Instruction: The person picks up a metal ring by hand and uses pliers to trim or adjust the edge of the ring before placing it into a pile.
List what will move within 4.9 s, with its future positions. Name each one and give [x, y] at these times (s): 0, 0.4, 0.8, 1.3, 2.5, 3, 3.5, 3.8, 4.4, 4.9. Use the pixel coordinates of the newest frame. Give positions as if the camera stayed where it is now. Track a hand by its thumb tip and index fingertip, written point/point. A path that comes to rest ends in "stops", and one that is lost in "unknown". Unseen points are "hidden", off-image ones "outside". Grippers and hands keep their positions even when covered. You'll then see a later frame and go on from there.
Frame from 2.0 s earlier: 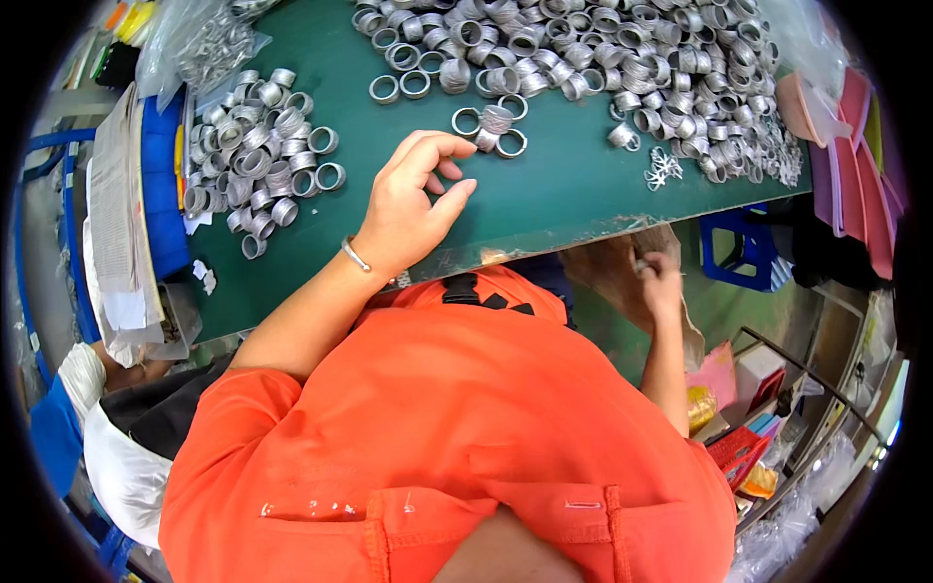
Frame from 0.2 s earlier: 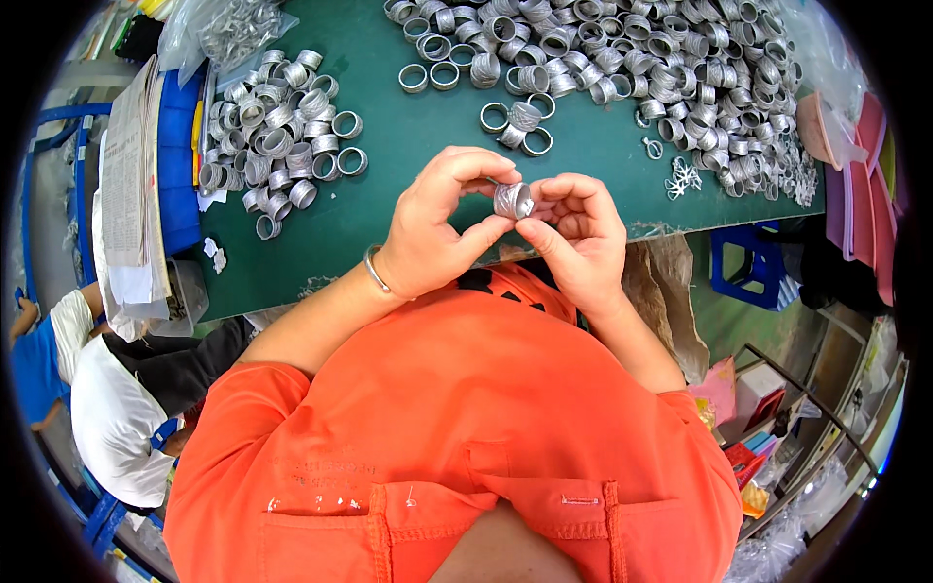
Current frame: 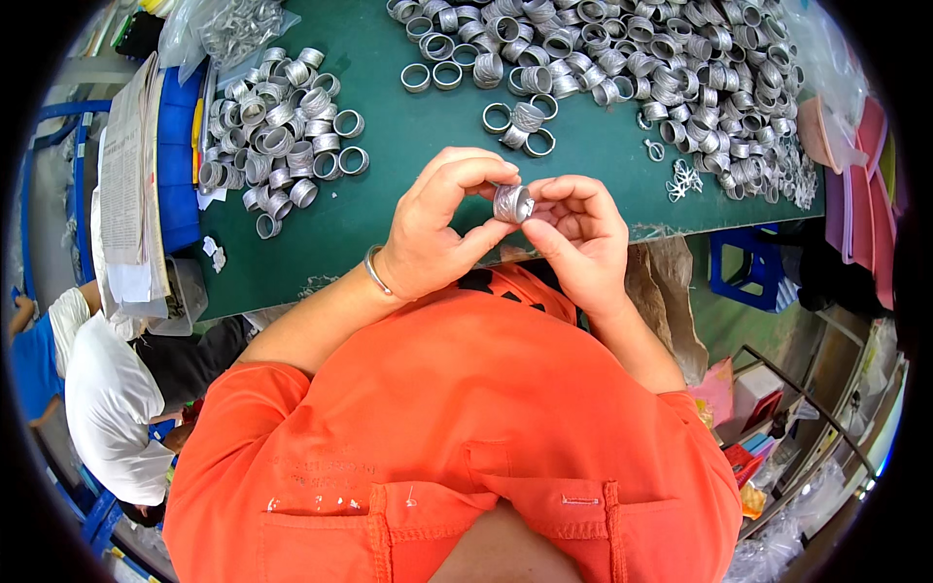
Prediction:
wide textured silver metal ring: [513, 204] [530, 219] [520, 204] [513, 202] [349, 230] [367, 204] [361, 210] [355, 218] [361, 202] [346, 197]
yellow-handled needle-nose pliers: hidden hidden hidden hidden hidden hidden [238, 56] [278, 97] [359, 178] [417, 168]
left hand: [511, 220]/[508, 171] [524, 244]/[522, 199] [513, 229]/[512, 187] [506, 225]/[498, 188] [367, 219]/[345, 209] [382, 205]/[361, 190] [378, 206]/[358, 193] [376, 212]/[354, 197] [379, 201]/[357, 188] [366, 195]/[341, 185]
right hand: [529, 226]/[544, 188] [533, 214]/[541, 192] [548, 205]/[550, 188] [553, 198]/[549, 184] [231, 70]/[225, 62] [246, 55]/[250, 43] [248, 34]/[244, 34] [283, 92]/[265, 86] [354, 216]/[349, 189] [425, 191]/[394, 157]

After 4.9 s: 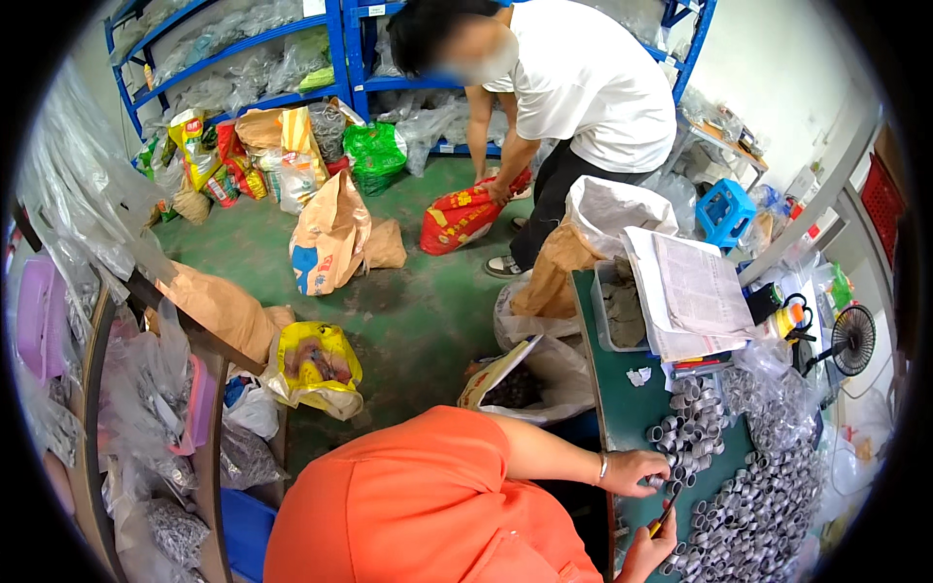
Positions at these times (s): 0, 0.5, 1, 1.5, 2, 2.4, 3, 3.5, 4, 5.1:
yellow-handled needle-nose pliers: [662, 517] [657, 514] [656, 511] [662, 507] [651, 513] [649, 514] [649, 516] [648, 512] [638, 516] [652, 525]
left hand: [650, 491]/[661, 478] [650, 490]/[662, 476] [650, 490]/[661, 476] [651, 488]/[659, 472] [648, 492]/[657, 478] [646, 494]/[656, 478] [645, 494]/[655, 478] [641, 494]/[652, 478] [632, 496]/[650, 479] [644, 500]/[662, 480]
right hand: [649, 523]/[666, 504] [647, 522]/[669, 498] [648, 522]/[666, 497] [656, 519]/[677, 490] [645, 527]/[662, 499] [644, 527]/[664, 500] [644, 529]/[660, 501] [639, 532]/[667, 503] [635, 530]/[662, 505] [637, 542]/[656, 522]

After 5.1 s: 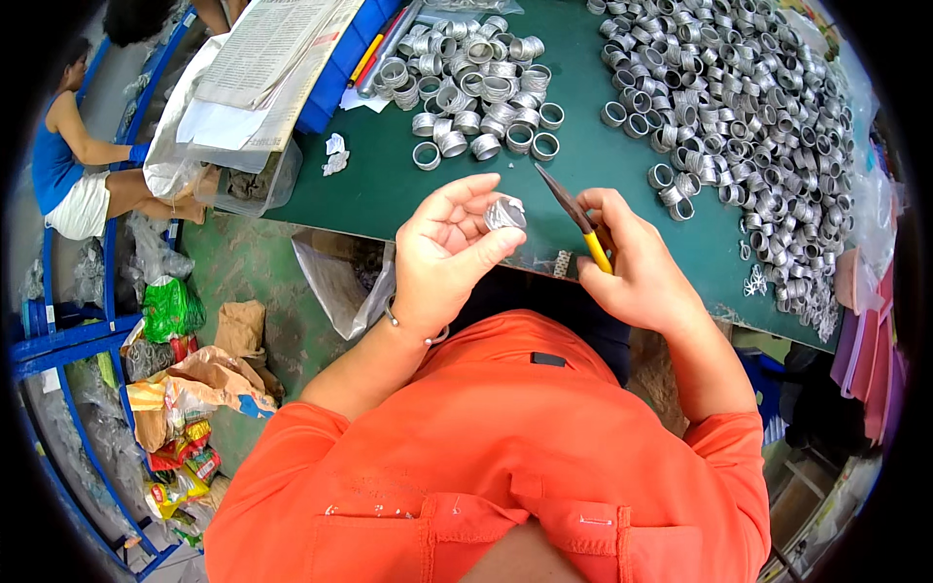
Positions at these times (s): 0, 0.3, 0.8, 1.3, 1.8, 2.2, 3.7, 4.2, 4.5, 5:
wide textured silver metal ring: [504, 216] [480, 233] [499, 257] [502, 263] [503, 267] [503, 286] [503, 289] [505, 297] [504, 298] [496, 302]
yellow-handled needle-nose pliers: [580, 222] [579, 237] [557, 247] [556, 262] [560, 270] [560, 295] [567, 280] [562, 302] [563, 314] [585, 293]
left hand: [510, 238]/[497, 187] [513, 248]/[503, 203] [534, 281]/[488, 200] [537, 282]/[493, 206] [532, 274]/[515, 272] [534, 297]/[517, 297] [540, 298]/[524, 290] [541, 311]/[513, 306] [539, 312]/[512, 322] [525, 323]/[501, 333]
right hand: [593, 260]/[580, 214] [599, 264]/[569, 211] [592, 255]/[562, 214] [586, 272]/[562, 232] [592, 280]/[565, 240] [589, 318]/[551, 280] [598, 286]/[569, 226] [594, 323]/[560, 275] [591, 345]/[551, 300] [605, 323]/[562, 264]

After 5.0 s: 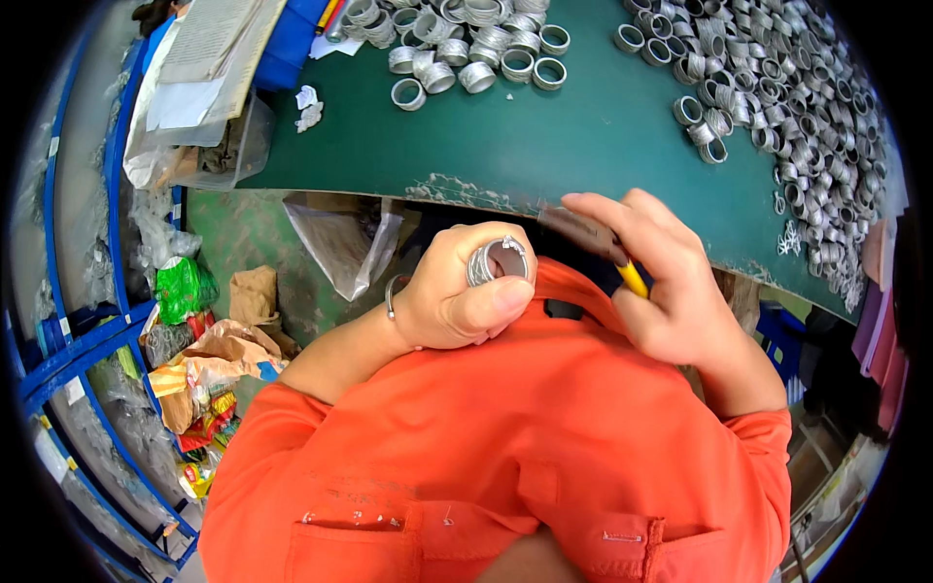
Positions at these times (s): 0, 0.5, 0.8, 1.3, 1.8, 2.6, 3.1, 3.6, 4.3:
wide textured silver metal ring: [497, 262] [497, 240] [498, 233] [514, 253] [520, 208] [524, 215] [527, 211] [525, 213] [536, 207]
yellow-handled needle-nose pliers: [606, 246] [580, 230] [572, 225] [579, 246] [592, 219] [588, 224] [591, 221] stops
left hand: [531, 292]/[506, 297] [543, 254]/[524, 251] [540, 247]/[518, 249] [543, 251]/[534, 260] [564, 216]/[529, 225] [560, 226]/[522, 227] [566, 226]/[525, 227] [564, 227]/[524, 226] [572, 225]/[531, 223]
right hand: [631, 283]/[579, 212] [633, 230]/[589, 158] [615, 246]/[581, 172] [596, 277]/[545, 225] [626, 234]/[580, 171] [620, 243]/[582, 178] [619, 240]/[580, 183] [630, 240]/[595, 167] [623, 239]/[579, 175]

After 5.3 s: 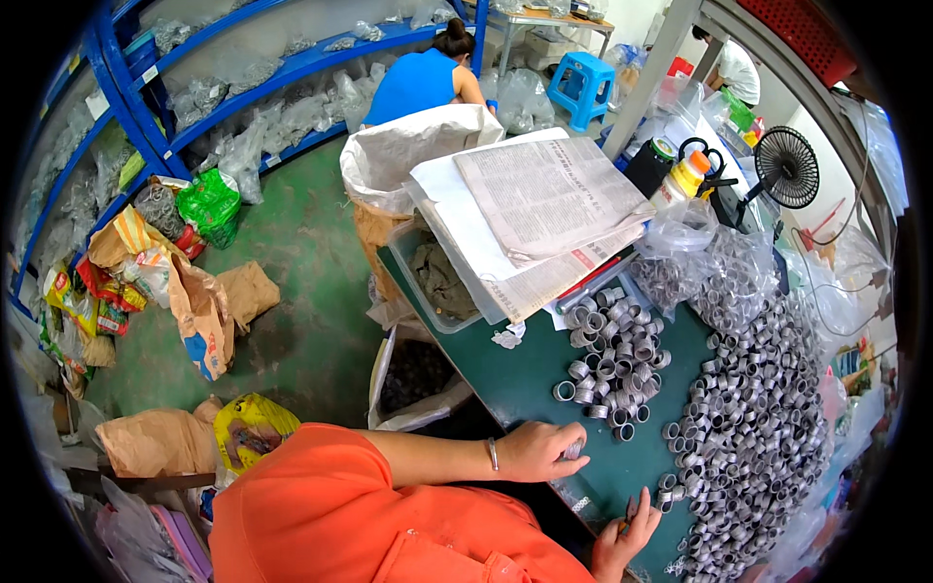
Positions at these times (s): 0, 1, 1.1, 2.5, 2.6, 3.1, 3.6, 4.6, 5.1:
wide textured silver metal ring: [571, 449] [561, 461] [562, 461] [552, 435] [546, 437] [552, 460] [563, 468] [556, 461] [548, 469]
yellow-handled needle-nose pliers: [628, 517] [615, 534] [616, 534] [604, 464] [596, 465] [584, 477] [577, 490] [602, 493] [584, 493]
left hand: [582, 463]/[577, 443] [577, 474]/[571, 454] [577, 474]/[572, 455] [575, 445]/[560, 442] [568, 448]/[552, 447] [572, 479]/[548, 459] [579, 488]/[567, 476] [567, 470]/[545, 486] [564, 480]/[542, 493]
right hand: [619, 525]/[643, 492] [619, 516]/[634, 507] [618, 518]/[633, 508] [596, 471]/[604, 450] [591, 476]/[599, 449] [593, 488]/[598, 447] [579, 498]/[584, 467] [580, 516]/[573, 483] [584, 505]/[582, 473]

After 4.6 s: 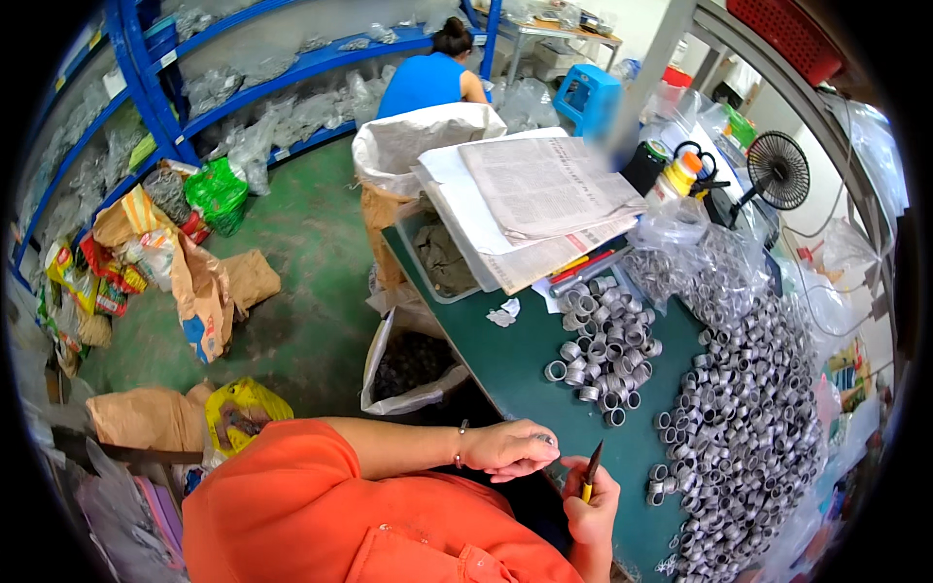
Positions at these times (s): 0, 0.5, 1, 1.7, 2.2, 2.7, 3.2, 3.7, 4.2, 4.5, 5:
wide textured silver metal ring: [544, 440] [535, 449] [538, 443] [538, 428] [542, 428] [544, 428] [556, 426] [555, 422] [548, 422] [545, 426] [554, 436]
yellow-handled needle-nose pliers: [590, 477] [572, 478] [571, 478] [572, 457] [571, 444] [562, 447] [600, 456] [588, 450] [583, 442] [570, 456] [600, 469]
left hand: [555, 449]/[533, 466] [552, 460]/[530, 474] [558, 456]/[537, 463] [555, 446]/[542, 440] [561, 443]/[551, 440] [562, 438]/[544, 448] [570, 422]/[545, 451] [574, 434]/[553, 440] [574, 439]/[557, 437] [563, 441]/[547, 440] [567, 454]/[563, 446]
right hand: [568, 501]/[562, 465] [573, 491]/[570, 456] [566, 492]/[568, 456] [581, 471]/[581, 436] [579, 451]/[586, 423] [569, 471]/[572, 440] [584, 485]/[584, 450] [601, 458]/[604, 427] [599, 458]/[602, 423] [578, 475]/[570, 441] [581, 499]/[575, 454]

